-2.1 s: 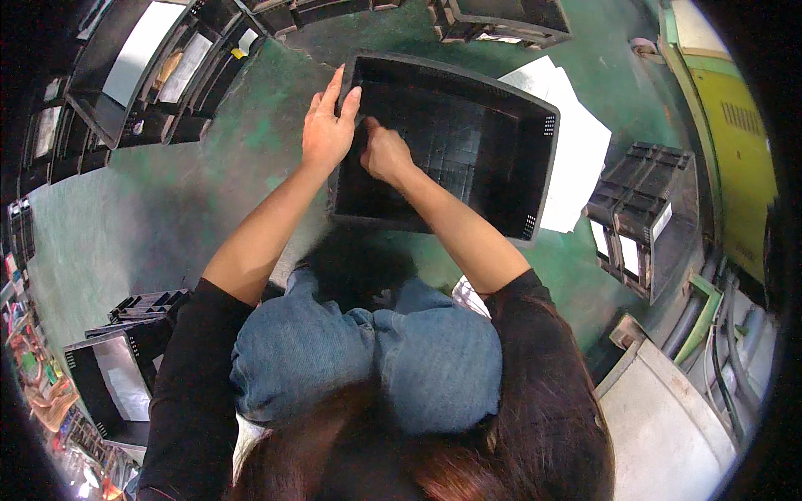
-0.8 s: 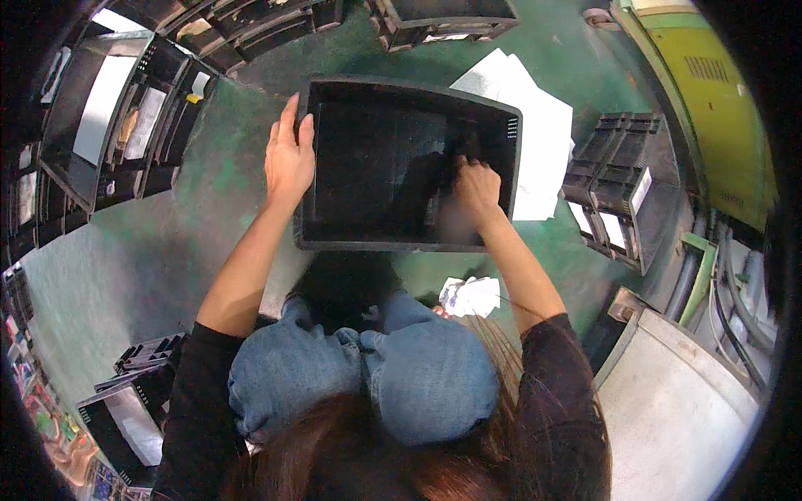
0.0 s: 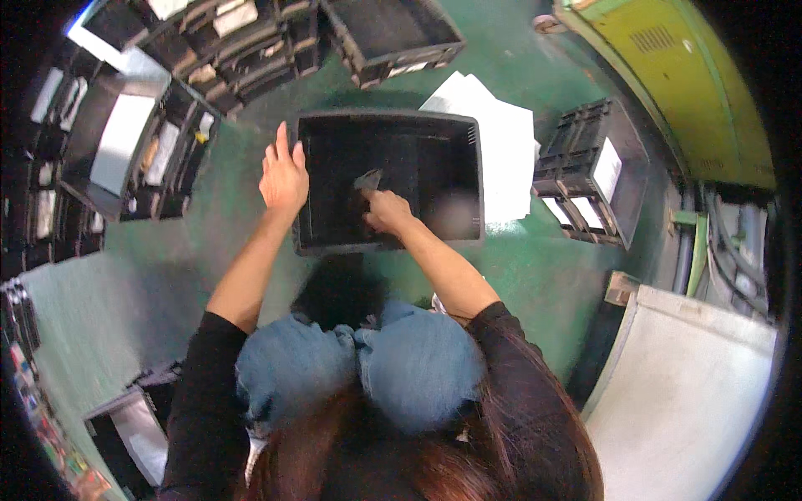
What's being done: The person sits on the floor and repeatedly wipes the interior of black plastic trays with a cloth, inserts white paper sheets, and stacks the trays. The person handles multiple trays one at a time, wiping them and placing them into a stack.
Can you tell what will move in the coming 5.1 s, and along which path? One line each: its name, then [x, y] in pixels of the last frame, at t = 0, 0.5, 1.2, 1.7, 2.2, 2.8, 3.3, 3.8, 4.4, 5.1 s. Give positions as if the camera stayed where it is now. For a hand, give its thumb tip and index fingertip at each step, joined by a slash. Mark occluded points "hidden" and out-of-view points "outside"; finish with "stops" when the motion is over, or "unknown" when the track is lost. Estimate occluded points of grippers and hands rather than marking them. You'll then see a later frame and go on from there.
black plastic tray with green sticker: [390, 179] [394, 175] [319, 199] [314, 193] [348, 159] [336, 220] [341, 206] [341, 206] [320, 185] [91, 137]
dirty gray cloth: [367, 185] [511, 287] [503, 276] stops
white paper sheet: [505, 160] [505, 160] [493, 161] [489, 150] [487, 151] [331, 152] [336, 219] [338, 199] [298, 193] [106, 136]
left hand: [304, 146]/[287, 124] [333, 211]/[320, 204] [241, 249]/[264, 244] [229, 235]/[251, 231] [268, 231]/[253, 213] [295, 283]/[297, 265] [280, 252]/[281, 232] [317, 247]/[335, 218] [225, 248]/[200, 215] [56, 263]/[57, 250]
right hand: [376, 209]/[374, 197] [517, 282]/[532, 262] [515, 195]/[527, 201] [511, 194]/[517, 199] [499, 197]/[507, 203] [381, 240]/[375, 230] [390, 273]/[392, 263] [368, 249]/[355, 202] [428, 201]/[433, 193] [115, 132]/[151, 122]

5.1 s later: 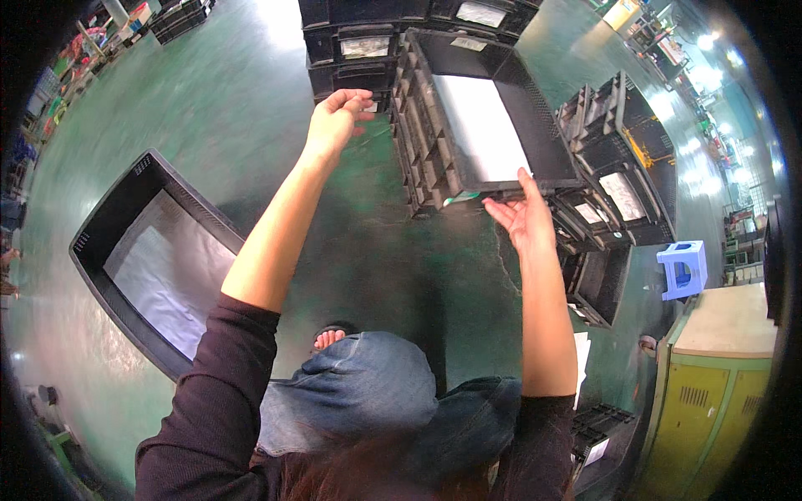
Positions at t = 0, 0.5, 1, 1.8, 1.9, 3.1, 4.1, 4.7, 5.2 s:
white paper sheet: [480, 128] [470, 107] [491, 108] stops
small white paper label: hidden hidden [451, 176] [449, 178] [450, 179] [456, 199] [472, 455] stops
left hand: [360, 96]/[370, 94] [428, 124]/[427, 109] [487, 139]/[461, 118] [478, 133]/[452, 112] [479, 135]/[454, 112] [488, 144]/[460, 121] [453, 97]/[457, 78] [540, 222]/[547, 210] [527, 391]/[537, 383]
right hand: [521, 170]/[509, 181] [537, 181]/[509, 183] [469, 188]/[481, 188] [473, 191]/[477, 194] [475, 192]/[478, 194] [464, 217]/[468, 221] [495, 460]/[499, 463] [587, 474]/[580, 471] [570, 472]/[560, 463]

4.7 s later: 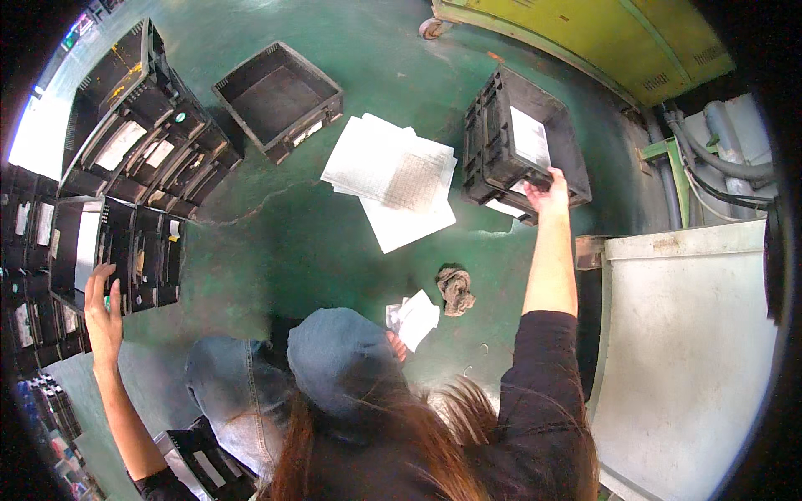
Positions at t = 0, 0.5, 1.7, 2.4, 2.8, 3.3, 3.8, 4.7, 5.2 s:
black plastic tray: [529, 140] [500, 162] [303, 193] [234, 218] [224, 205] [247, 244] [252, 271] [237, 304] [237, 263]
white printed paper label: [524, 188] [484, 214] [287, 186] [148, 262] [127, 250] [406, 315] [367, 335] stops
white label with blue stamp: hidden hidden hidden hidden hidden hidden hidden [275, 270] [245, 269]
printed paper liner sheet: [530, 138] [503, 161] [265, 233] hidden hidden hidden [259, 273] [242, 321] hidden
left hand: [112, 283]/[109, 269] [335, 250]/[337, 230] [287, 158]/[291, 157] [198, 202]/[215, 200] [189, 181]/[197, 179] [248, 238]/[249, 217] [250, 354]/[247, 339] [254, 267]/[235, 254] [214, 242]/[212, 217]
right hand: [549, 165]/[541, 171] [522, 195]/[506, 200] [315, 186]/[323, 193] [254, 191]/[256, 177] [320, 157]/[329, 153] [431, 282]/[436, 278] [302, 217]/[306, 197] [301, 319]/[292, 313] [268, 234]/[261, 221]

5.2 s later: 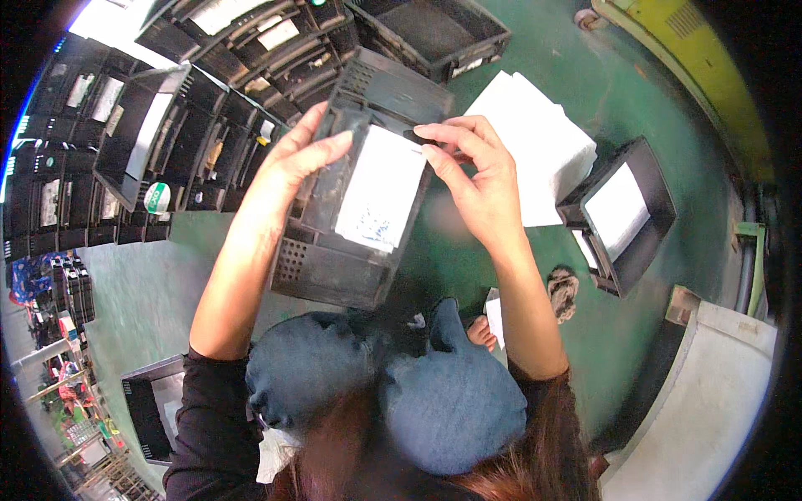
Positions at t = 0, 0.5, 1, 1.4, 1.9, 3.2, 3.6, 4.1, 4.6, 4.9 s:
black plastic tray: [361, 179] [381, 175] [363, 177] [356, 177] [355, 181] [359, 197] stops
white label with blue stamp: [380, 188] [399, 177] [392, 170] [387, 162] [517, 117] [521, 306] stops
printed paper liner sheet: hidden hidden hidden hidden hidden [364, 201] [363, 203] [363, 203] [344, 228] [346, 203]
left hand: [348, 135]/[344, 110] [370, 120]/[365, 99] [353, 118]/[352, 96] [350, 118]/[339, 96] [358, 122]/[353, 93] [414, 168]/[406, 150] [388, 192]/[387, 178] [391, 181]/[386, 160] [328, 240]/[332, 232] [353, 202]/[359, 193]
right hand: [426, 152]/[423, 132] [416, 139]/[417, 121] [432, 243]/[418, 224] [415, 215]/[410, 198] [585, 136]/[581, 133] [484, 275]/[483, 271] [466, 267]/[465, 262] [464, 262]/[462, 255] [463, 239]/[463, 231] [427, 234]/[469, 195]

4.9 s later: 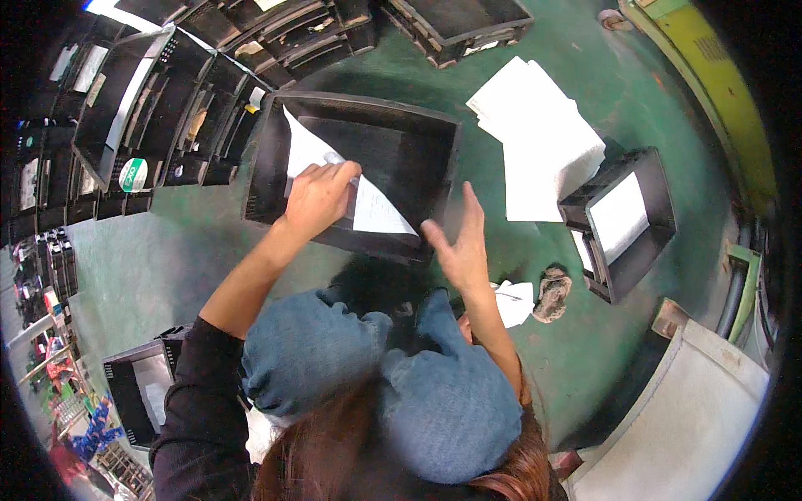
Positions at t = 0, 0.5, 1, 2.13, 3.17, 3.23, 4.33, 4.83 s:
dirty gray cloth: [553, 293] [553, 293] [587, 292] [321, 155] [420, 196] [417, 199] [327, 154] [400, 135]
black plastic tray: [352, 173] [351, 166] [363, 164] [374, 168] [366, 170] [367, 171] [373, 163] [377, 160]
printed paper liner sheet: [338, 182] [523, 136] [543, 102] stops
left hand: [346, 182]/[353, 173] [284, 139]/[275, 109] [272, 193]/[255, 183] [281, 151]/[274, 147] [288, 151]/[278, 138] [288, 151]/[279, 140] [285, 147]/[273, 134] [290, 146]/[278, 133]
right hand: [424, 224]/[472, 185] [564, 177]/[561, 181] [602, 295]/[601, 290] [324, 173]/[328, 154] [452, 220]/[442, 210] [441, 234]/[431, 225] [350, 154]/[345, 144] [408, 160]/[412, 155]

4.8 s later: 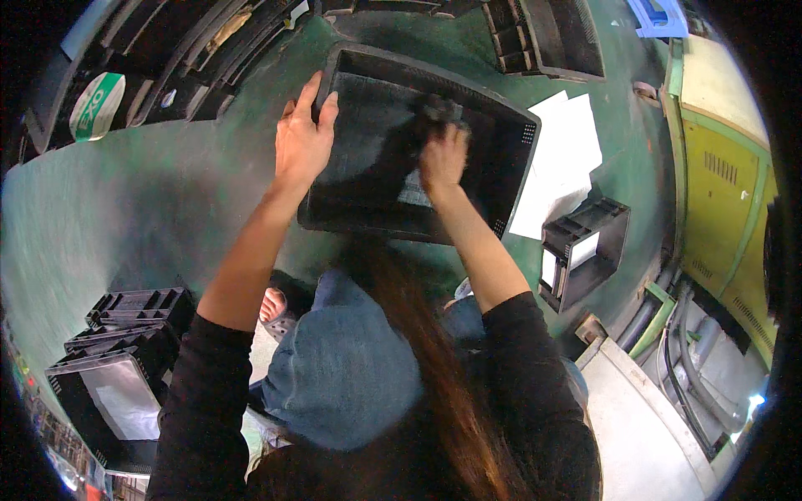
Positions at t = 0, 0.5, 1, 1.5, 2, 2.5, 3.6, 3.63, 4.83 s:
dirty gray cloth: [440, 119] [358, 107] [481, 128] [448, 208] [352, 169] [430, 110] [429, 216] [408, 210] [437, 85]
black plastic tray: [419, 144] [416, 141] [423, 146] [421, 148] [418, 147] [422, 150] [424, 157] [424, 157] [419, 163]
left hand: [333, 97]/[316, 72] [335, 96]/[318, 71] [336, 98]/[317, 74] [342, 97]/[324, 75] [343, 96]/[327, 74] [341, 98]/[323, 77] [355, 101]/[336, 78] [355, 101]/[336, 78] [359, 101]/[340, 89]
right hand: [433, 144]/[436, 138] [361, 120]/[368, 100] [472, 143]/[479, 134] [442, 214]/[446, 210] [356, 145]/[352, 140] [428, 148]/[420, 135] [428, 225]/[439, 229] [405, 219]/[415, 221] [453, 82]/[460, 78]

